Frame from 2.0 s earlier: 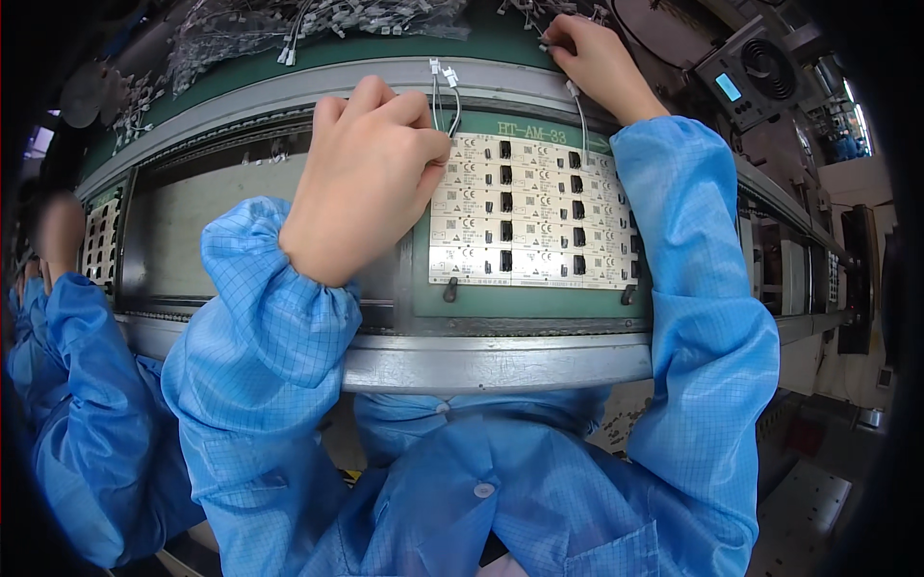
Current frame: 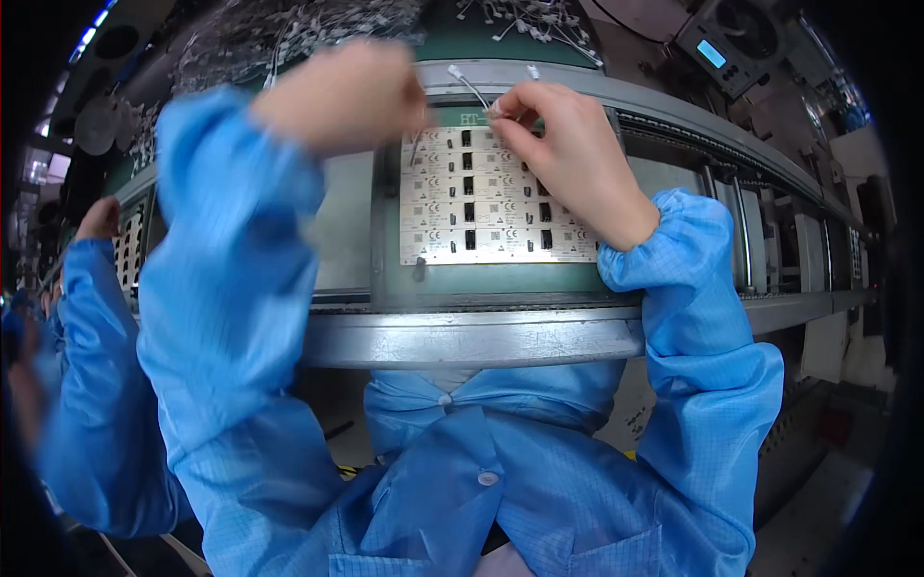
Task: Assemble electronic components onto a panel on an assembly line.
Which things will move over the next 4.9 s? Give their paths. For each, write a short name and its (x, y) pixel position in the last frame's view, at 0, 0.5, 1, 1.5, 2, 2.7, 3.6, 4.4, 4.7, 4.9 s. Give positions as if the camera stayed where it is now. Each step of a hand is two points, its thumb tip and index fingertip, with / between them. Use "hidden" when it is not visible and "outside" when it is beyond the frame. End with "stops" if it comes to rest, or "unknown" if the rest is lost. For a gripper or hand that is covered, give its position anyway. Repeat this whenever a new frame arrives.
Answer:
white connector cable: (475, 91) (476, 119) (471, 105) (481, 104) (466, 108) (481, 110) stops
white connector cable: hidden hidden hidden hidden (400, 41) (414, 138) (415, 143) stops
white connector cable: hidden hidden hidden hidden hidden (513, 57) (563, 57) (485, 32) (456, 119) (471, 124)
left hand: (420, 127)/(410, 106) (503, 44)/(510, 32) (495, 52)/(497, 41) (497, 9)/(492, 12) (376, 72)/(382, 51) (400, 197)/(406, 188) (399, 198)/(404, 188) (439, 34)/(441, 32) (440, 3)/outside outside
right hand: (501, 120)/(507, 108) (493, 146)/(500, 136) (495, 146)/(497, 139) (503, 147)/(502, 136) (515, 161)/(495, 155) (534, 67)/(537, 65) (580, 25)/(581, 19) (535, 90)/(531, 72) (497, 165)/(501, 153) (506, 171)/(512, 161)

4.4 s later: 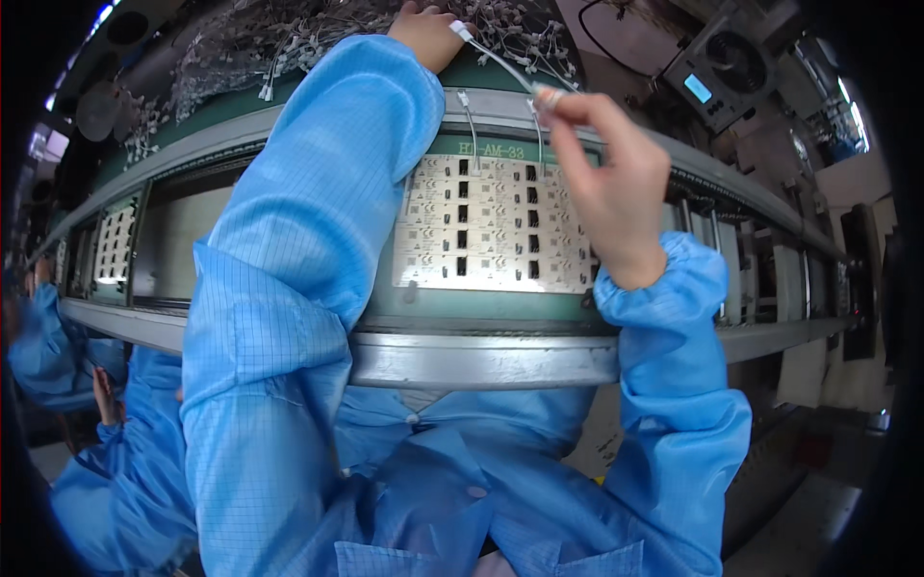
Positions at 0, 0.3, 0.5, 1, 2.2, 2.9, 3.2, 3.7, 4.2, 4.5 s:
white connector cable: (501, 62) (461, 142) (475, 147) (472, 148) (486, 151) stops
white connector cable: hidden hidden hidden (301, 130) (413, 179) (413, 189) (415, 189) hidden hidden hidden
white connector cable: hidden hidden hidden hidden (590, 110) (575, 108) (579, 104) (585, 80) (601, 80) (586, 78)
left hand: (448, 38)/(451, 36) (453, 8)/(451, 3) outside (381, 178)/(383, 167) (404, 249)/(407, 240) (404, 242)/(407, 234) (400, 244)/(403, 232) (429, 205)/(421, 197) (512, 58)/(525, 56) (464, 43)/(489, 38)
right hand: (542, 122)/(541, 104) (495, 187)/(500, 175) (503, 193)/(509, 184) (521, 207)/(502, 190) (596, 77)/(572, 63) (588, 141)/(587, 127) (591, 125)/(589, 116) (622, 106)/(615, 95) (645, 110)/(643, 102) (633, 113)/(634, 99)

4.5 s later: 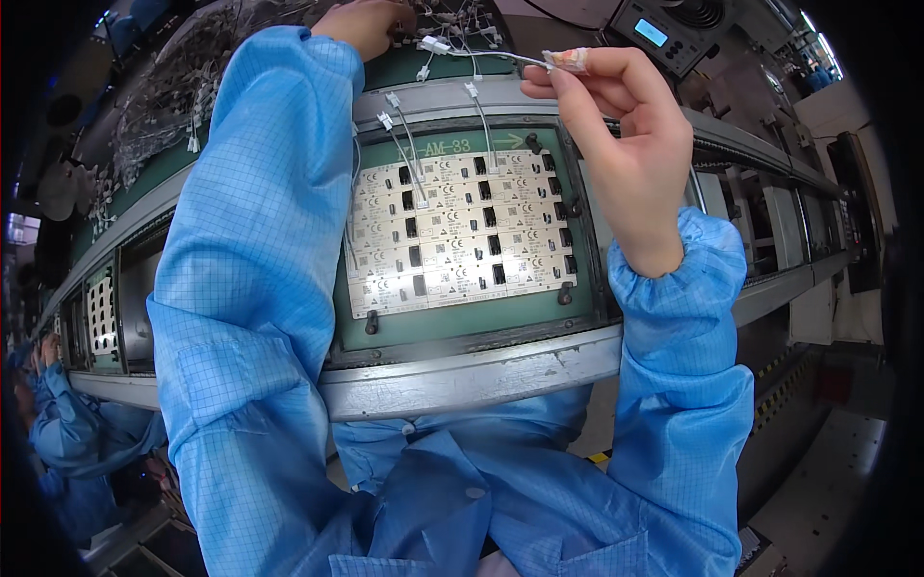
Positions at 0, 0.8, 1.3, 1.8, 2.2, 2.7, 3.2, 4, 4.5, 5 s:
white connector cable: (495, 53) (417, 171) (428, 172) (424, 177) (436, 178) stops
left hand: (384, 40)/(410, 27) (392, 36)/(391, 34) outside (343, 307)/(349, 296) (355, 303)/(355, 299) (360, 303)/(361, 295) (360, 296)/(357, 291) (355, 298)/(356, 285) (356, 296)/(368, 284) (346, 304)/(358, 296)
right hand: (563, 80)/(562, 62) (437, 223)/(438, 208) (446, 229)/(449, 220) (461, 234)/(462, 226) (425, 44)/(434, 31) outside outside outside (555, 16)/(554, 12) unknown

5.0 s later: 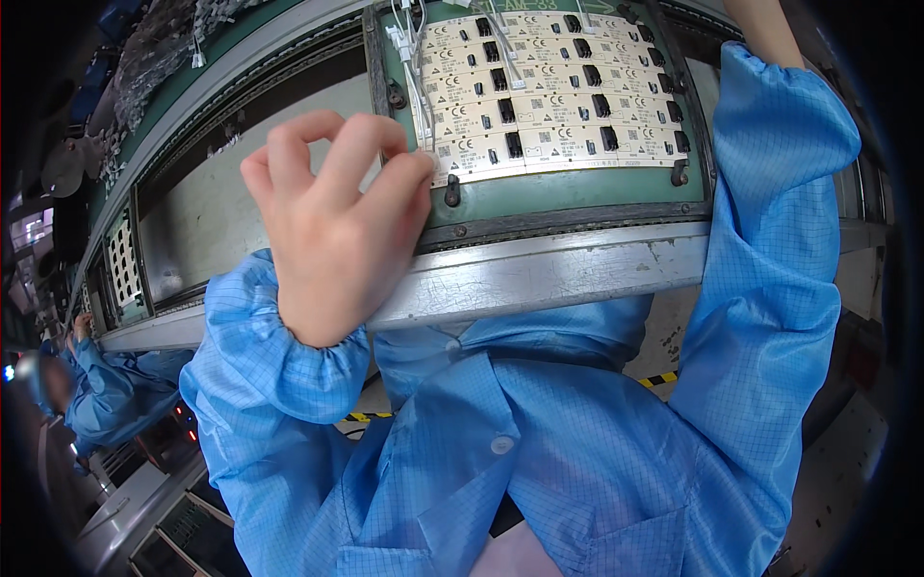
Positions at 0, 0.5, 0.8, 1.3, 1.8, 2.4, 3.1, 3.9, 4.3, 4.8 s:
white connector cable: hidden outside outside outside outside outside (594, 8) (599, 16) stops
white connector cable: hidden hidden hidden hidden hidden hidden hidden outside (535, 37) (490, 56)
left hand: (400, 181)/(416, 165) (416, 196)/(418, 186) outside outside outside outside outside (511, 53)/(518, 39) (528, 107)/(536, 100) (486, 125)/(486, 120)

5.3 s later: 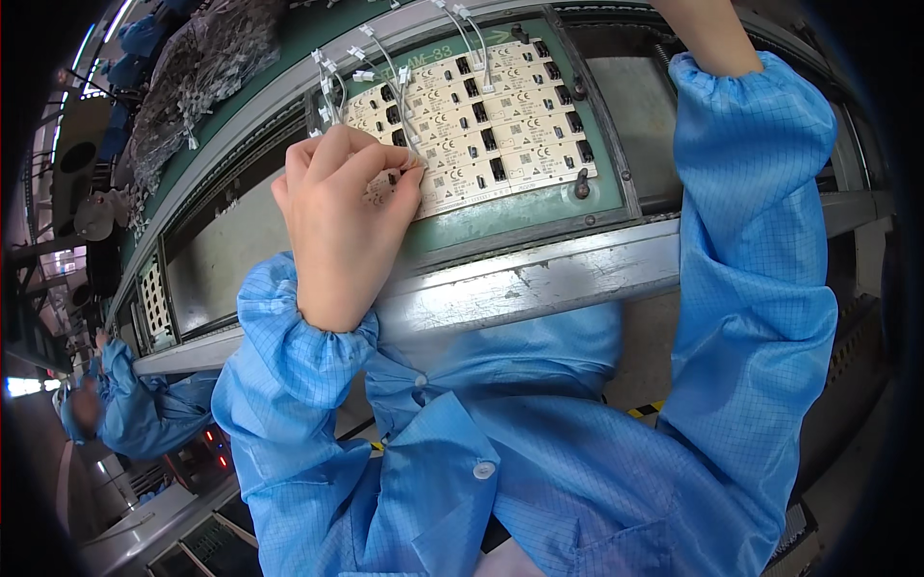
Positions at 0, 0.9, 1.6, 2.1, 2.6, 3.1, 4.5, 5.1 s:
white connector cable: (404, 115) (411, 119) hidden hidden (423, 121) stops
white connector cable: hidden hidden hidden hidden (516, 18) (492, 62) hidden (503, 70)
white connector cable: hidden hidden hidden hidden hidden hidden (405, 74) (435, 132)
left hand: (408, 177)/(403, 168) (406, 175)/(412, 162) (414, 147)/(407, 147) (435, 158)/(439, 155) (389, 18)/(397, 6) (390, 13)/(392, 7) (407, 131)/(410, 112) (442, 195)/(443, 189)

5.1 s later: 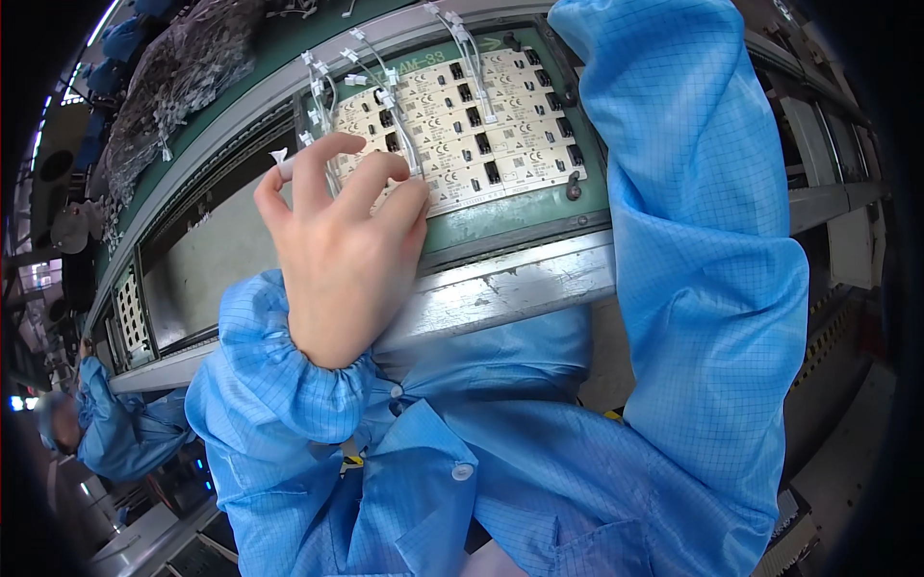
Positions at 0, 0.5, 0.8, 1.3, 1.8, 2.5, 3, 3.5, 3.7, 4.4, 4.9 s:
white connector cable: (403, 138) (422, 140) (433, 141) (433, 141) (433, 141) (433, 141) hidden hidden hidden hidden hidden
white connector cable: hidden outside outside (487, 81) (491, 84) (504, 81) (517, 101) (483, 95) (483, 95) (483, 95) hidden
white connector cable: hidden hidden hidden hidden (396, 12) (448, 40) (471, 76) (488, 105) (487, 111) (500, 108) hidden
left hand: (410, 204)/(411, 198) (383, 107)/(388, 101) (388, 7)/outside outside (355, 4)/outside (427, 40)/(420, 22) (468, 83)/(473, 61) (503, 170)/(502, 161) (490, 173)/(484, 164) (505, 179)/(509, 174) (540, 106)/(509, 80)
right hand: outside outside (586, 29)/(570, 10) (537, 132)/(540, 119) (537, 137)/(544, 127) (540, 126)/(548, 119) (575, 130)/(554, 128) outside outside outside (503, 7)/outside

